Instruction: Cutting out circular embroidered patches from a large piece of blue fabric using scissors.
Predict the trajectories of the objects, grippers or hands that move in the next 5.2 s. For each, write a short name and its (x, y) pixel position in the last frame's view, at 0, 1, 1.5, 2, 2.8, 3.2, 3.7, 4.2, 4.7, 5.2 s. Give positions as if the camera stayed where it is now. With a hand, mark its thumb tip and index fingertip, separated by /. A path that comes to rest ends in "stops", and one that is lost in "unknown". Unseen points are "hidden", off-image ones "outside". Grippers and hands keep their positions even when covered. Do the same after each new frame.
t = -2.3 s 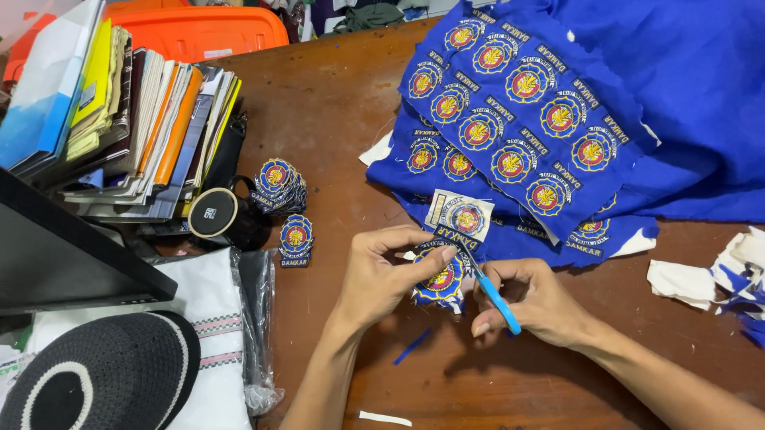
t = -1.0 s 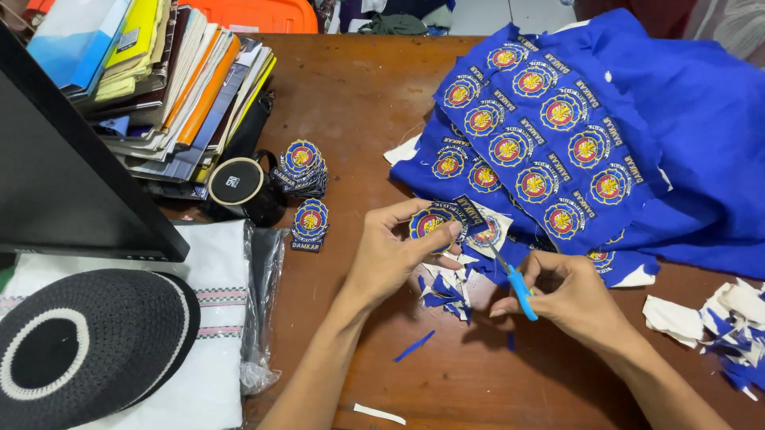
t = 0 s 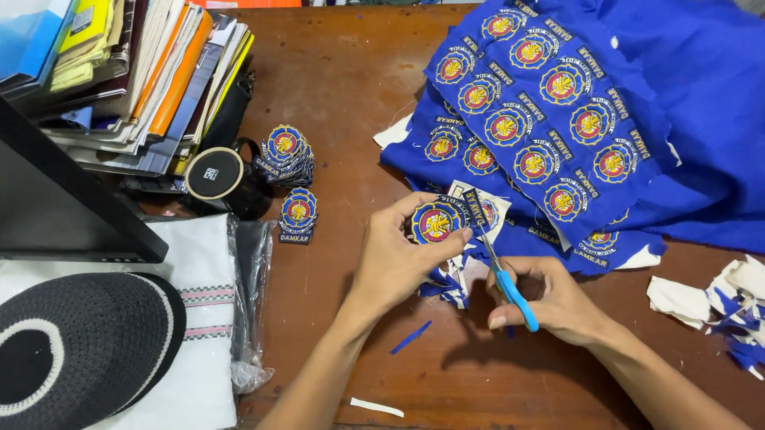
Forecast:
round embroidered DAMKAR patch: (446, 221) (450, 228) (450, 229) (453, 230) (454, 231) (455, 231) (456, 229) (456, 230) stops
left hand: (469, 236)/(452, 209) (478, 243)/(466, 209) (472, 244)/(468, 206) (477, 248)/(470, 214) (481, 247)/(470, 214) (481, 245)/(470, 218) (477, 229)/(469, 221) (478, 227)/(473, 219) (480, 232)/(475, 218) (484, 232)/(478, 217)
right hand: (480, 322)/(507, 309) (482, 330)/(508, 313) (483, 336)/(509, 317) (486, 335)/(510, 316) (482, 340)/(512, 320) (478, 332)/(511, 316) (480, 333)/(509, 315) (481, 332)/(512, 314) (491, 340)/(511, 315) (489, 334)/(515, 313)

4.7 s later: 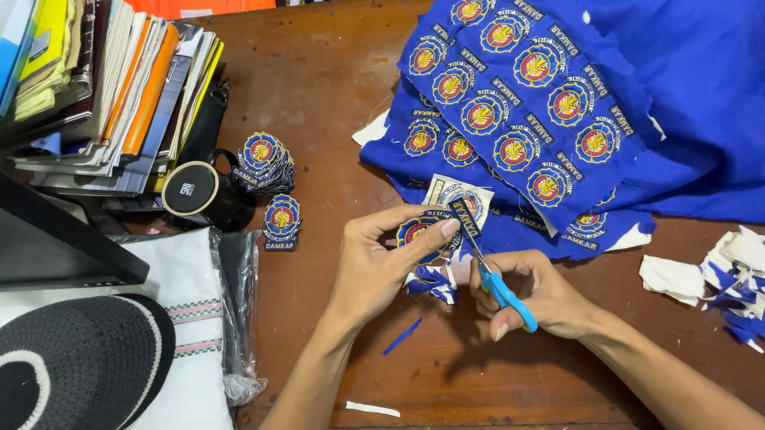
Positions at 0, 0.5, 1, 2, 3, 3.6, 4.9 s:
left hand: (452, 229)/(447, 214) (456, 229)/(451, 213) (454, 225)/(449, 215) (449, 224)/(443, 213) (458, 251)/(450, 214) stops

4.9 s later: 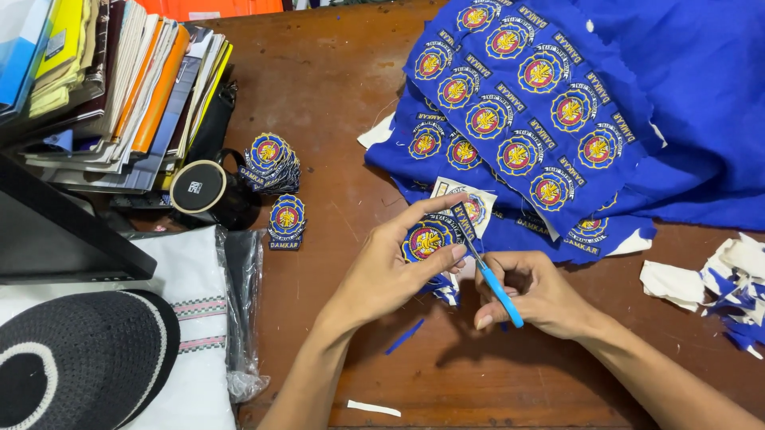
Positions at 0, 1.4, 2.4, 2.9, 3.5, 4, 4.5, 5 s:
round embroidered DAMKAR patch: (435, 236) (409, 213) (435, 235) (435, 234) (455, 244) (469, 259) stops
left hand: (461, 253)/(456, 201) (425, 200)/(430, 186) (450, 222)/(450, 211) (442, 219)/(436, 204) (454, 233)/(446, 205) (479, 253)/(468, 211) (479, 238)/(471, 217) (479, 236)/(474, 221)
right hand: (464, 328)/(492, 310) (478, 328)/(500, 298) (467, 319)/(496, 307) (472, 314)/(498, 305) (469, 310)/(494, 290) (470, 303)/(494, 287) (471, 305)/(495, 289) (470, 315)/(495, 295)

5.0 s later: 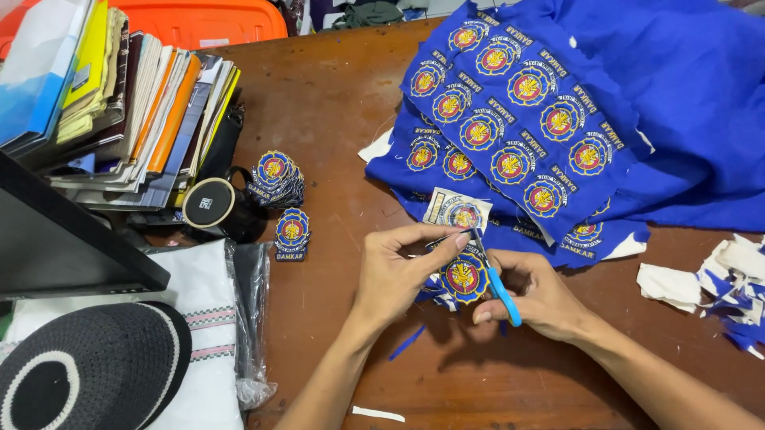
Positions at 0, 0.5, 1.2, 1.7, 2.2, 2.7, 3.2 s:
round embroidered DAMKAR patch: (463, 268) (462, 270) (463, 271) (464, 279) (466, 276) (466, 276) (468, 282)
right hand: (465, 316)/(490, 297) (463, 319)/(490, 297) (450, 325)/(486, 310) (467, 322)/(496, 302) (459, 307)/(495, 299) (452, 309)/(489, 307) (472, 320)/(466, 288)

